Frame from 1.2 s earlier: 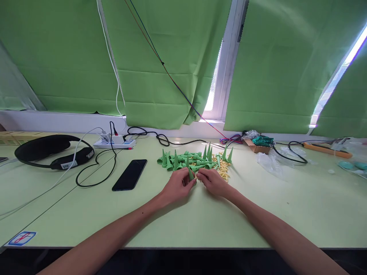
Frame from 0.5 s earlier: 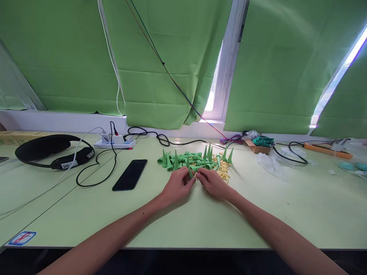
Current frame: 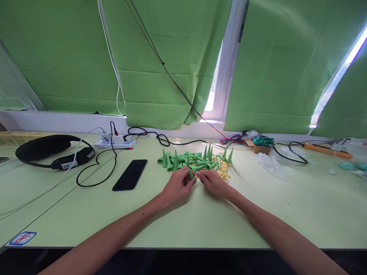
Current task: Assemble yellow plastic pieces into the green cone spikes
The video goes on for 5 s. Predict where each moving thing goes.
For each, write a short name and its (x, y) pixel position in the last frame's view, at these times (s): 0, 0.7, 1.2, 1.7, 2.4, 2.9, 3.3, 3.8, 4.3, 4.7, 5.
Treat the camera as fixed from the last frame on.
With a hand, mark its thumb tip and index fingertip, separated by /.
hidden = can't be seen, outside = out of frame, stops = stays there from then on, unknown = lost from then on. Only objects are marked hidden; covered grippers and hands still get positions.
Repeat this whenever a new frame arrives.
green plastic cone spike: (191, 174) (190, 174) (191, 175) (192, 176) (197, 175) (200, 180) (199, 184) (195, 171) (195, 175) stops
left hand: (196, 179)/(193, 183) (196, 177)/(195, 178) (197, 180)/(195, 183) (197, 179)/(196, 183) (195, 175)/(194, 168) (197, 172)/(193, 180) (198, 176)/(194, 178) (198, 175)/(194, 173) (195, 166)/(195, 182) (198, 173)/(192, 181) (198, 176)/(191, 184)
right hand: (197, 173)/(206, 182) (197, 174)/(201, 182) (197, 172)/(206, 182) (198, 172)/(206, 182) (201, 166)/(207, 177) (201, 166)/(206, 178) (201, 167)/(207, 180) (201, 166)/(206, 180) (200, 168)/(205, 179) stops

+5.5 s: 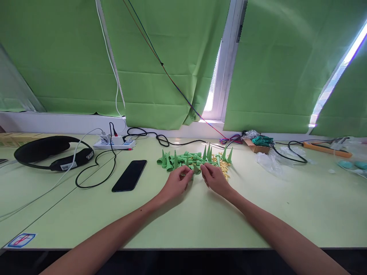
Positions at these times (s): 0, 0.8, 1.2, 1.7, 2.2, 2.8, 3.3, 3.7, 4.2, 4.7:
green plastic cone spike: (196, 169) (199, 186) (194, 172) (193, 172) (197, 177) (196, 176) (195, 171) (196, 176) (199, 185) (196, 172)
left hand: (195, 171)/(192, 178) (199, 178)/(192, 181) (197, 178)/(194, 173) (194, 168)/(195, 182) (197, 172)/(191, 181) (198, 179)/(195, 182) (197, 175)/(192, 169) (196, 169)/(195, 183) (198, 176)/(195, 177) (198, 177)/(196, 170)
right hand: (200, 165)/(207, 177) (199, 167)/(207, 180) (199, 168)/(206, 181) (199, 168)/(204, 181) (199, 169)/(204, 179) (198, 170)/(207, 185) (200, 167)/(206, 179) (199, 168)/(205, 179) (200, 168)/(205, 182) (200, 167)/(205, 184)

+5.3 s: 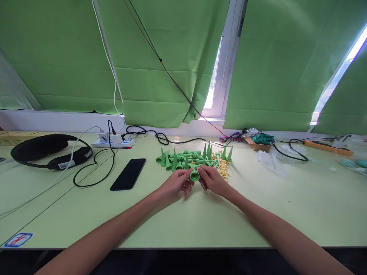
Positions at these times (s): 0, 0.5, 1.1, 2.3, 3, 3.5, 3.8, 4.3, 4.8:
green plastic cone spike: (194, 176) (194, 178) (195, 175) (191, 178) (191, 179) (191, 179) (191, 179) (192, 179) (192, 183)
left hand: (195, 168)/(194, 182) (196, 174)/(190, 183) (197, 176)/(191, 181) (192, 168)/(193, 178) stops
right hand: (198, 169)/(202, 180) (196, 170)/(203, 184) (196, 169)/(204, 184) (193, 180)/(204, 186) (192, 186)/(202, 189) (193, 186)/(203, 188) (194, 187)/(203, 188) (191, 186)/(203, 189) (196, 173)/(210, 181)

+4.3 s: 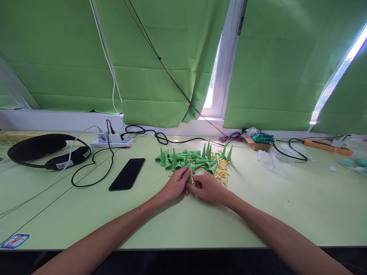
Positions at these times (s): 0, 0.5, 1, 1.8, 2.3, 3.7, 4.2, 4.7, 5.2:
left hand: (192, 169)/(192, 178) (192, 170)/(189, 176) (193, 172)/(191, 172) (187, 167)/(185, 168) (193, 175)/(192, 176) (191, 169)/(191, 175) (191, 168)/(190, 174) (191, 168)/(187, 167) (194, 180)/(188, 182)
right hand: (191, 186)/(202, 189) (195, 173)/(209, 181) (206, 164)/(206, 167) (205, 169)/(205, 172) (205, 167)/(205, 171) (195, 172)/(193, 172) (196, 171)/(194, 172) (196, 171)/(195, 171) (198, 168)/(197, 169)

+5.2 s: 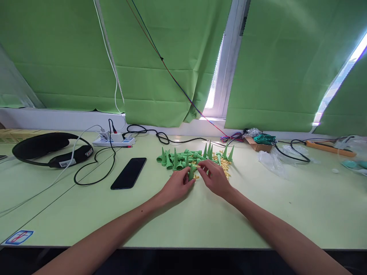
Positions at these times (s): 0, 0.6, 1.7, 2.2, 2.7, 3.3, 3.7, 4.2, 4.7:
left hand: (195, 180)/(189, 182) (192, 174)/(191, 176) (193, 171)/(192, 172) (193, 173)/(192, 173) (194, 174)/(193, 174) stops
right hand: (199, 168)/(198, 169) (200, 167)/(197, 169) (199, 168)/(196, 171) (199, 168)/(197, 173) (199, 168)/(200, 176) (199, 168)/(203, 179) (198, 167)/(203, 181) (197, 170)/(197, 174) (198, 168)/(203, 179)

